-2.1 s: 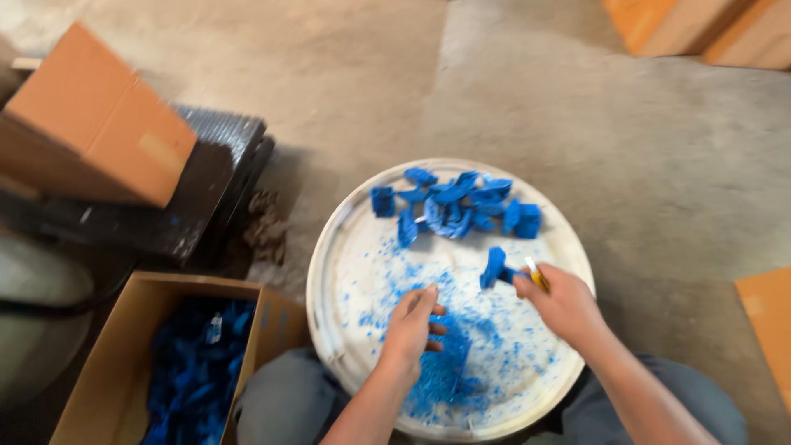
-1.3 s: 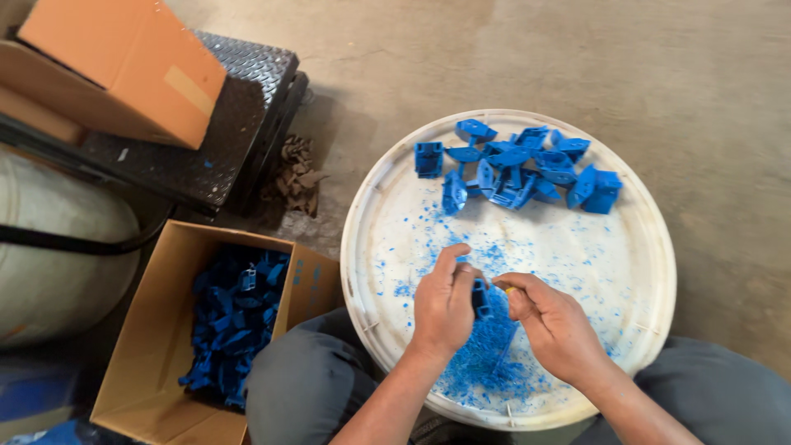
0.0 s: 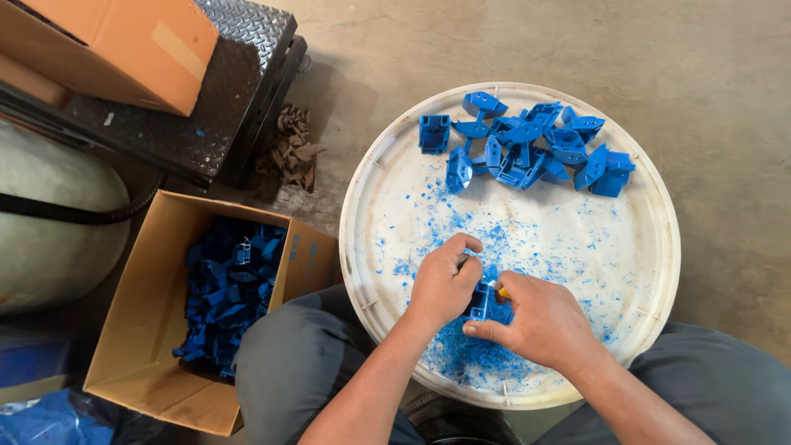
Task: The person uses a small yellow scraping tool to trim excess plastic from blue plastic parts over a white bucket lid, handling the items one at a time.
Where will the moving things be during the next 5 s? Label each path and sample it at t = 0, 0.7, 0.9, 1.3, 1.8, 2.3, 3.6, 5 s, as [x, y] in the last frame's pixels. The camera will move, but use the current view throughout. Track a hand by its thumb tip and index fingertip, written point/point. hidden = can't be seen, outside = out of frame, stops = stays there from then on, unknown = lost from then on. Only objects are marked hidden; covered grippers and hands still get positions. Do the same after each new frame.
blue plastic part: [478, 302] [478, 292] [480, 281] [478, 287] [480, 289] [481, 289] [481, 281] [478, 277]
yellow scraping tool: [502, 293] [501, 313] [507, 293] [516, 283] [510, 287] [510, 285] [501, 305] [498, 293]
left hand: [474, 261]/[479, 253] [470, 254]/[474, 249] [465, 245]/[469, 248] [464, 244]/[468, 277] [468, 249]/[465, 273] [468, 249]/[464, 274] [466, 244]/[467, 272] [457, 243]/[459, 275]
right hand: [468, 334]/[503, 297] [467, 321]/[512, 322] [483, 301]/[495, 302] [488, 293]/[497, 283] [475, 305]/[504, 294] [477, 305]/[506, 291] [474, 306]/[506, 322] [473, 302]/[501, 299]

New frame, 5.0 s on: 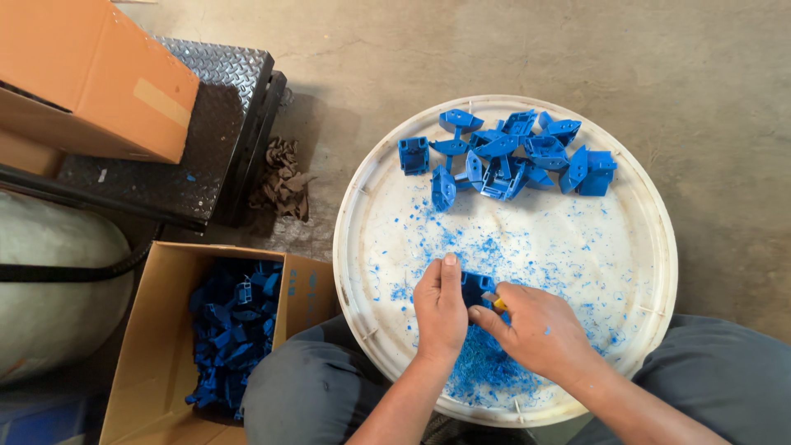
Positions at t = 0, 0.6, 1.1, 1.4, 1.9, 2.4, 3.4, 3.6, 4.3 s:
left hand: [452, 258]/[458, 289] [470, 282]/[463, 275] [473, 283]/[464, 276] [471, 274]/[467, 274] [465, 263]/[475, 283] [471, 266]/[476, 286] [473, 260]/[476, 283] stops
right hand: [474, 316]/[502, 309] [469, 316]/[505, 311] [473, 311]/[509, 318] [474, 311]/[504, 311] [472, 332]/[496, 293] [470, 331]/[500, 300] [468, 341]/[499, 313] [471, 338]/[504, 302] [472, 345]/[502, 302]

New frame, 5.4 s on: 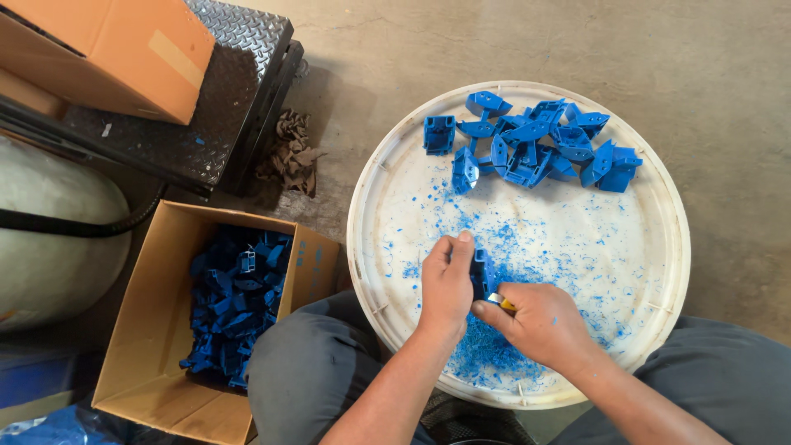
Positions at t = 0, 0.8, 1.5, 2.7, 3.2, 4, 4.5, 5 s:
yellow scraping tool: [506, 303] [508, 290] [508, 282] [515, 293] [509, 284] [514, 279] [509, 287] [507, 301]
left hand: [463, 234]/[471, 257] [451, 243]/[460, 251] [463, 242]/[465, 247] [462, 234]/[462, 254] [463, 237]/[460, 257] [464, 235]/[461, 259] [475, 242]/[468, 263] [479, 240]/[471, 261]
right hand: [475, 311]/[511, 316] [479, 296]/[508, 303] [519, 268]/[507, 291] [497, 307]/[502, 288] [481, 305]/[505, 287] [480, 307]/[505, 279] [478, 316]/[505, 286] [476, 319]/[514, 307]

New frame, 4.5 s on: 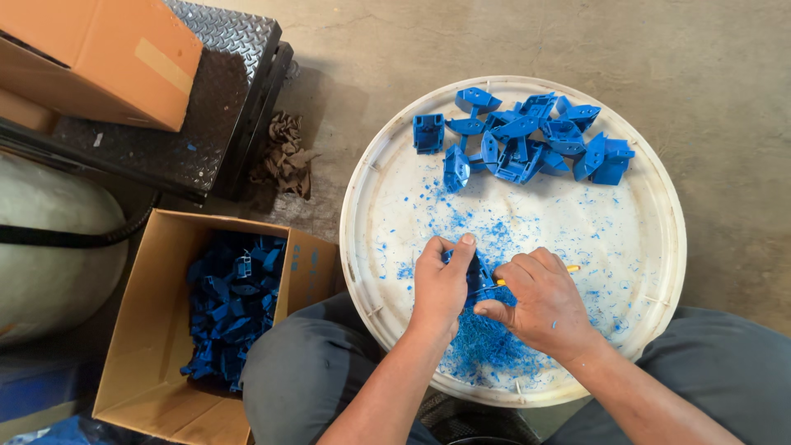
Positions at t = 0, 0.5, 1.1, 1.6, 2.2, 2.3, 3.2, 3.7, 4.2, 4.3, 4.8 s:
blue plastic part: [477, 273] [478, 279] [486, 283] [502, 282] [497, 301] [496, 302] [489, 298] [492, 301] [490, 296] stops
yellow scraping tool: [503, 282] [502, 296] [510, 302] [539, 286] [519, 295] [518, 295] [509, 305] [511, 299] [509, 313] stops
left hand: [468, 237]/[463, 258] [473, 235]/[465, 257] [482, 240]/[475, 251] [495, 250]/[488, 234] [498, 248]/[487, 240] [497, 248]/[487, 240] [496, 248]/[483, 245] [499, 248]/[486, 245] [494, 246]/[482, 246] stops
right hand: [472, 312]/[500, 280] [471, 315]/[509, 302] [474, 323]/[516, 307] [514, 287]/[525, 290] [484, 341]/[513, 293] [486, 341]/[509, 291] [476, 332]/[513, 314] [477, 334]/[514, 309] [475, 330]/[513, 322] stops

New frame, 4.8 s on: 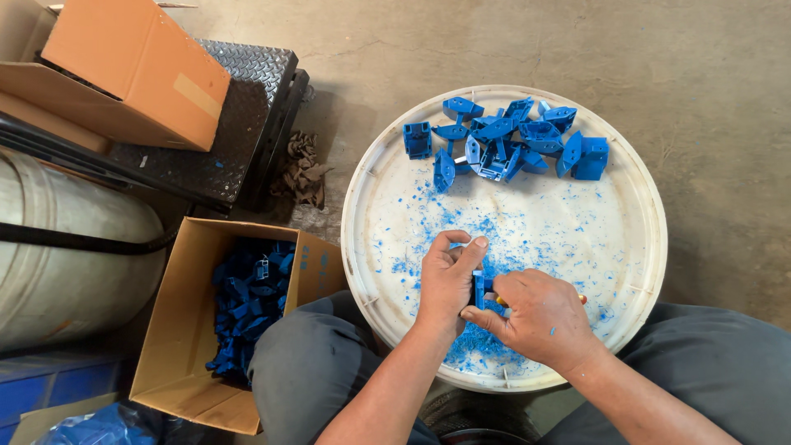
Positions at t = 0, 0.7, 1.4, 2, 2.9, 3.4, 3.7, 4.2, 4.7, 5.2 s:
blue plastic part: [481, 288] [478, 277] [477, 270] [481, 273] [484, 263] [475, 255] [479, 252] [478, 251] [467, 267] [470, 267]
yellow scraping tool: [501, 299] [507, 287] [503, 264] [500, 269] [502, 282] [503, 271] [502, 274] [499, 282] hidden hidden
left hand: [481, 240]/[472, 242] [474, 236]/[471, 242] [466, 237]/[471, 259] [471, 237]/[477, 262] [473, 236]/[470, 263] [470, 248]/[468, 257] [477, 259]/[470, 260] [478, 253]/[470, 257] [448, 228]/[457, 246] [459, 231]/[461, 250]
right hand: [466, 317]/[504, 307] [476, 294]/[508, 300] [469, 294]/[499, 266] [466, 297]/[502, 277] [479, 287]/[509, 302] [474, 287]/[508, 288] [471, 288]/[507, 288] [477, 283]/[509, 296] [490, 277]/[486, 278] [479, 282]/[482, 275]

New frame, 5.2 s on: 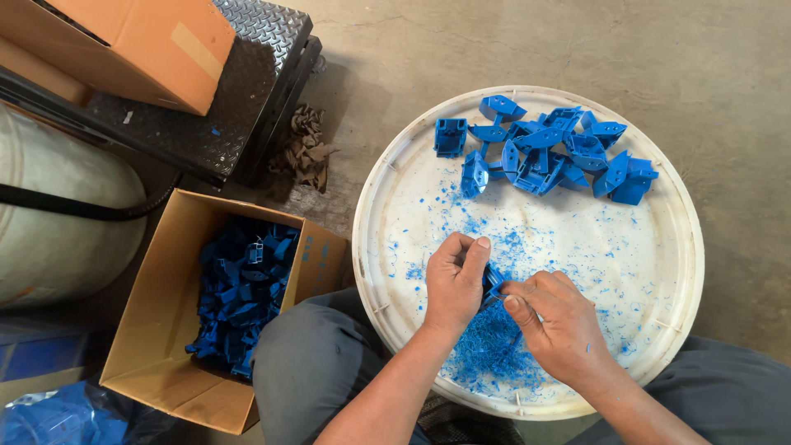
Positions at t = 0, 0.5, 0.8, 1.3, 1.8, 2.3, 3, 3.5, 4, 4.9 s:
blue plastic part: [491, 281] [491, 282] [492, 282] [495, 283] [494, 286] [495, 292] [497, 291] [500, 297] [499, 293] [490, 289]
yellow scraping tool: hidden hidden [592, 301] [563, 294] [537, 289] [520, 289] [520, 290] [514, 293] [509, 301] [509, 308]
left hand: [483, 240]/[482, 261] [486, 242]/[483, 262] [486, 242]/[483, 264] [487, 242]/[482, 268] [492, 244]/[488, 264] [498, 250]/[490, 271] [501, 250]/[493, 271] [501, 250]/[492, 272] [499, 246]/[489, 269] [492, 242]/[485, 268]
right hand: [504, 300]/[504, 290] [505, 301]/[504, 292] [502, 302]/[504, 289] [511, 288]/[509, 278] [512, 300]/[520, 276] [483, 330]/[513, 287] [480, 328]/[515, 289] [481, 331]/[511, 291] [484, 329]/[513, 303] [481, 325]/[518, 315]

